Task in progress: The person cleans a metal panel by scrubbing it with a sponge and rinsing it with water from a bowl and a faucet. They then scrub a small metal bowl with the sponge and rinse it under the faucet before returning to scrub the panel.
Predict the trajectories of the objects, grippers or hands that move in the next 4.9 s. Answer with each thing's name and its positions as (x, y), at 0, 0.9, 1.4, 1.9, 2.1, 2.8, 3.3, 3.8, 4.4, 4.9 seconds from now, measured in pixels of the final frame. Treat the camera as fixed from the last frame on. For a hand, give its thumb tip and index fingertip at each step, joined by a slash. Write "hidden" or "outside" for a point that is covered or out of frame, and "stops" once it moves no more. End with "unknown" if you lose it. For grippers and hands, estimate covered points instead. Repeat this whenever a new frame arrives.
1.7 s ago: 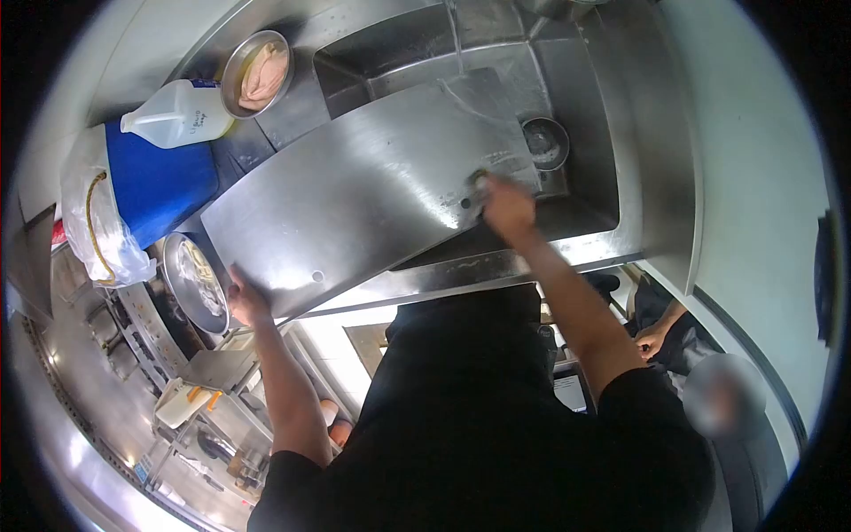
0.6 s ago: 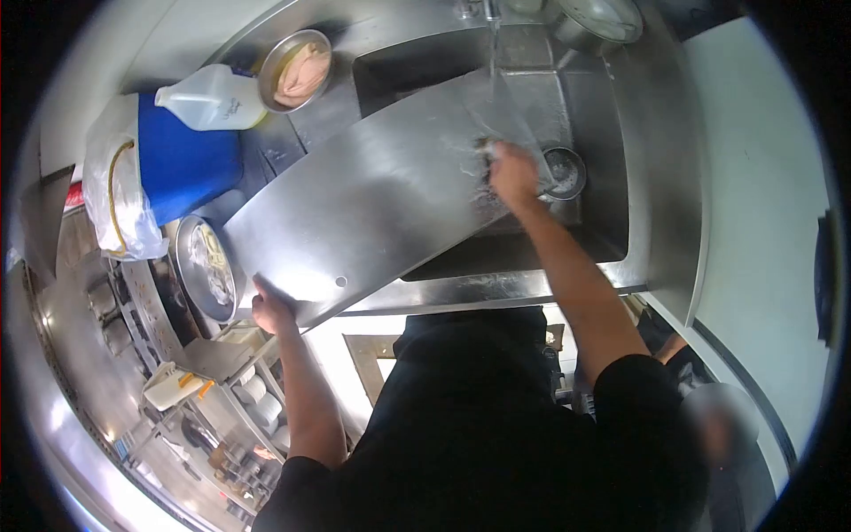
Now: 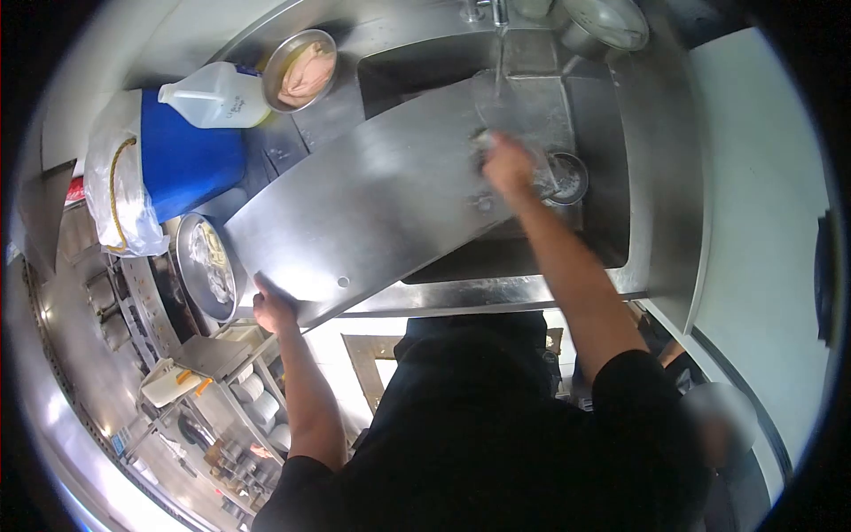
rectangular steel panel: (390, 190) (395, 193) (395, 196) (396, 199) (395, 196) (389, 197) (391, 196) (394, 196) (399, 196) (406, 186)
yellow and green sponge: (484, 142) (499, 211) (469, 240) (451, 242) (467, 216) (464, 181) (467, 155) (462, 164) (423, 205) (592, 9)
left hand: (257, 274)/(268, 295) (257, 263)/(265, 283) (254, 260)/(263, 281) (255, 260)/(264, 281) (256, 264)/(269, 283) (259, 262)/(272, 280) stops
right hand: (493, 154)/(495, 144) (513, 219)/(506, 208) (485, 242)/(479, 238) (466, 251)/(458, 241) (477, 226)/(473, 215) (472, 192)/(474, 180) (474, 172)/(479, 159) (461, 178)/(463, 166) (434, 219)/(433, 206) (599, 24)/(609, 14)

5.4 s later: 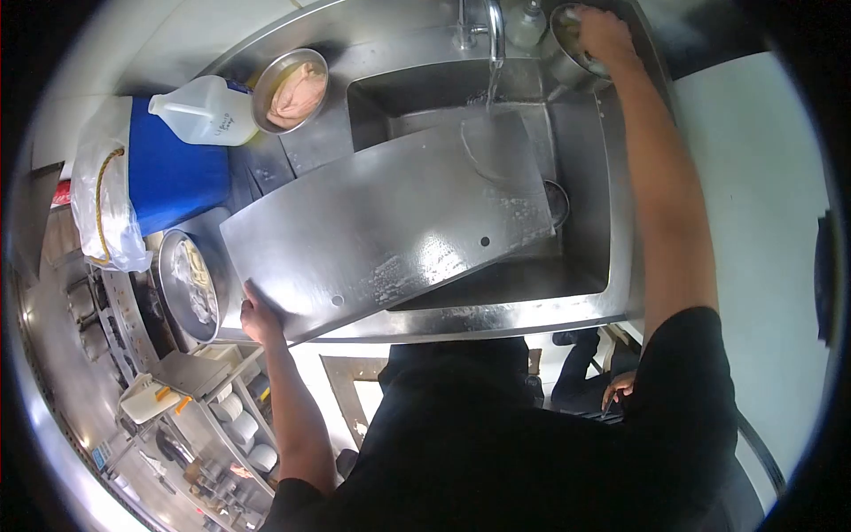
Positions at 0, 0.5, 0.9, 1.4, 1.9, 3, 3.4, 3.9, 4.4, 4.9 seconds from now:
rectangular steel panel: (388, 217) (388, 215) (386, 216) (387, 219) (385, 219) (382, 221) (383, 221) (375, 225) (372, 226) (344, 233)
yellow and green sponge: (574, 27) (540, 198) (504, 206) (511, 218) (517, 203) (452, 210) (463, 178) (458, 159) (292, 299) (330, 193)
left hand: (248, 281)/(258, 297) (249, 284)/(258, 298) (246, 283)/(253, 299) (248, 284)/(258, 299) (248, 284)/(259, 298) (246, 281)/(256, 297) (247, 285)/(257, 300) (249, 286)/(261, 300) (250, 288)/(264, 295) (259, 268)/(269, 285)
right hand: (581, 29)/(582, 18) (542, 205)/(552, 196) (512, 215)/(514, 201) (524, 199)/(504, 201) (517, 208)/(522, 198) (452, 224)/(458, 215) (463, 191)/(465, 182) (445, 172)/(451, 160) (303, 307)/(290, 303) (337, 208)/(332, 191)

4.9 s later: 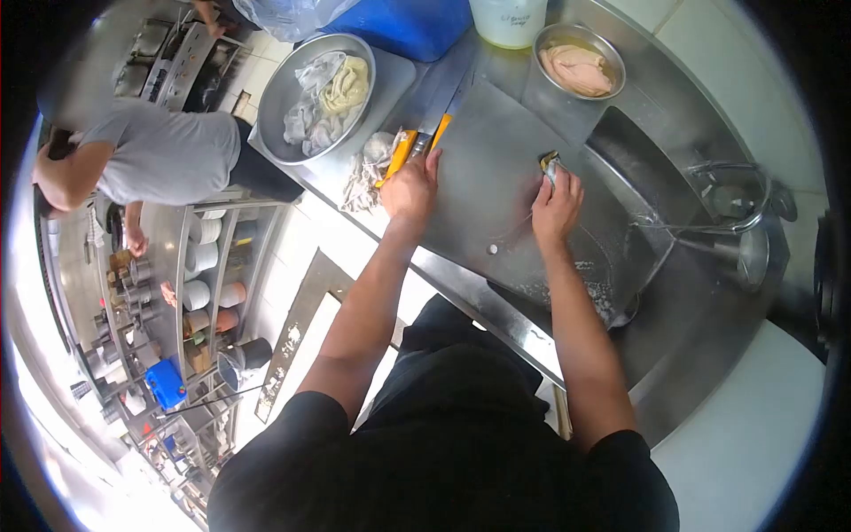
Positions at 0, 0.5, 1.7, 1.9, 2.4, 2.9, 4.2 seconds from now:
rectangular steel panel: (543, 206) (538, 209) (561, 209) (562, 220) (580, 245) (612, 277) (647, 288)
yellow and green sponge: (551, 165) (543, 163) (472, 220) (526, 243) (568, 288) (658, 351) (690, 287)
left hand: (437, 153)/(421, 173) (432, 177)/(433, 187) (445, 204)/(456, 208) (448, 212)/(451, 208) (459, 223)/(489, 221) (552, 317)/(575, 322) (596, 239)/(586, 228)
right hand: (544, 180)/(554, 165) (537, 173)/(550, 159) (481, 237)/(471, 223) (528, 254)/(525, 241) (564, 291)/(571, 284) (655, 352)/(654, 347) (675, 296)/(697, 277)

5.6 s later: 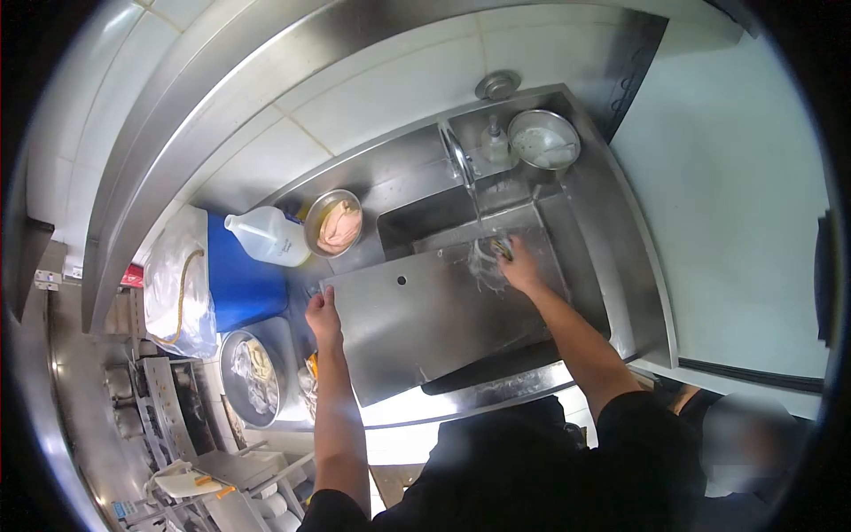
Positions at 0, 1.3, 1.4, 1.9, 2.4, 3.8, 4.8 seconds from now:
yellow and green sponge: (501, 249) (506, 247) (491, 267) (357, 315) (348, 301) (356, 338) (479, 298)
left hand: (330, 288)/(331, 305) (336, 318)/(351, 317) (337, 318)/(353, 318) (334, 318)/(355, 316) (333, 317)/(356, 318) (312, 328)/(349, 316) (356, 338)/(366, 340)
right hand: (501, 255)/(510, 241) (502, 255)/(513, 236) (489, 273)/(500, 258) (363, 321)/(359, 305) (348, 313)/(343, 301) (364, 354)/(353, 348) (478, 307)/(473, 295)

